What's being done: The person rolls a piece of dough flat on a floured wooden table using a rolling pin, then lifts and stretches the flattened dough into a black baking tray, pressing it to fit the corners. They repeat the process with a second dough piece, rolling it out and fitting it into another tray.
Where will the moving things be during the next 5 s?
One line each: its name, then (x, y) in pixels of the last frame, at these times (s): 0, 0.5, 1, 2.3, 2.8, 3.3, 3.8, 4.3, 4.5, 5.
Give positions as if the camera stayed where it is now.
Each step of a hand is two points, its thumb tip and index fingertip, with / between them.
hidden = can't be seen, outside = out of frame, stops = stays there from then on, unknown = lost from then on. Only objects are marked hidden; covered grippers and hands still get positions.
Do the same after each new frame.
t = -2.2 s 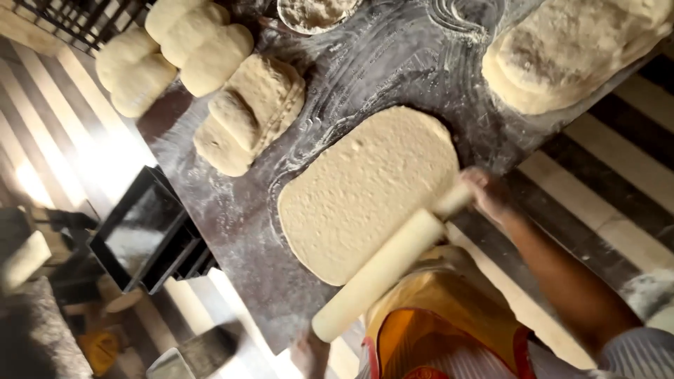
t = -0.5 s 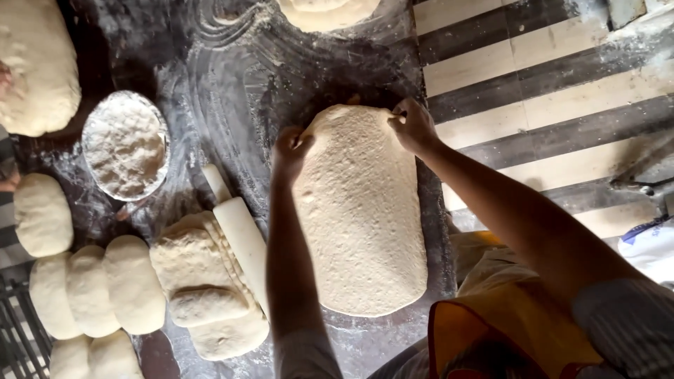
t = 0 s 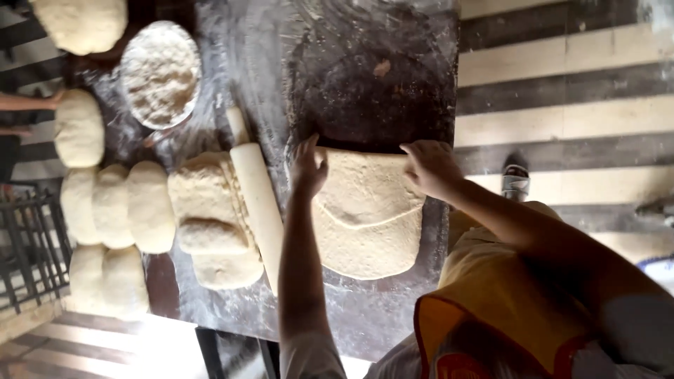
flattened dough sheet: (366, 213) (359, 245) (359, 245) (359, 245) (359, 245) (359, 245) (359, 245) (359, 245) (354, 236) (370, 253)
black baking tray: (230, 356) (230, 356) (230, 356) outside (275, 355) (387, 272) (443, 134) (411, 125) stops
left hand: (322, 158)/(317, 141) (349, 311)/(342, 301) (464, 367)/(454, 360) outside/(244, 377) unknown
right hand: (403, 169)/(402, 156) (437, 242)/(430, 236) (464, 285)/(458, 282) unknown

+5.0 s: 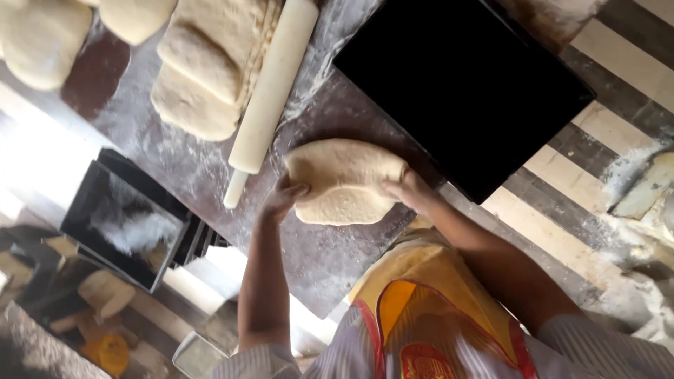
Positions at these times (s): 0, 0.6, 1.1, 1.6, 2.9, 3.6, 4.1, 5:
flattened dough sheet: (344, 181) (384, 180) (475, 117) (486, 127) (498, 147) (489, 116) (473, 107) (451, 76)
left hand: (305, 187)/(301, 167) (347, 218)/(344, 187) (468, 159)/(431, 146) (482, 169)/(451, 158) (524, 185)/(508, 172) (405, 128)/(399, 113) (418, 107)/(417, 101) (343, 62)/(338, 65)
right hand: (382, 182)/(380, 180) (445, 142)/(434, 129) (529, 104)/(538, 61) (541, 100)/(534, 74) (560, 159)/(548, 131) (522, 30)/(514, 22) (485, 58)/(486, 65) outside

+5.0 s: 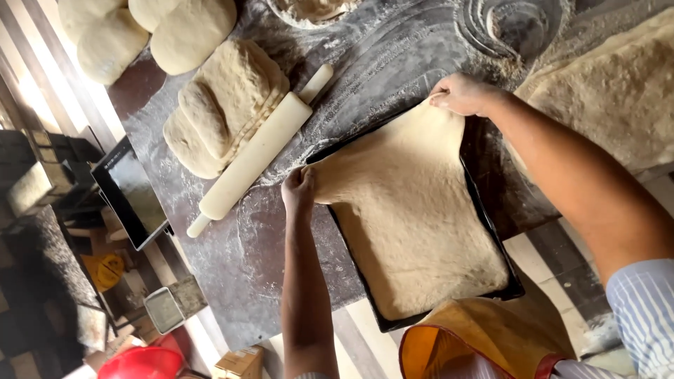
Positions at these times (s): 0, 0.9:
flattened dough sheet: (411, 211) (419, 224)
left hand: (311, 171)/(311, 168) (331, 206)/(320, 199)
right hand: (429, 105)/(431, 103) (337, 203)/(324, 180)

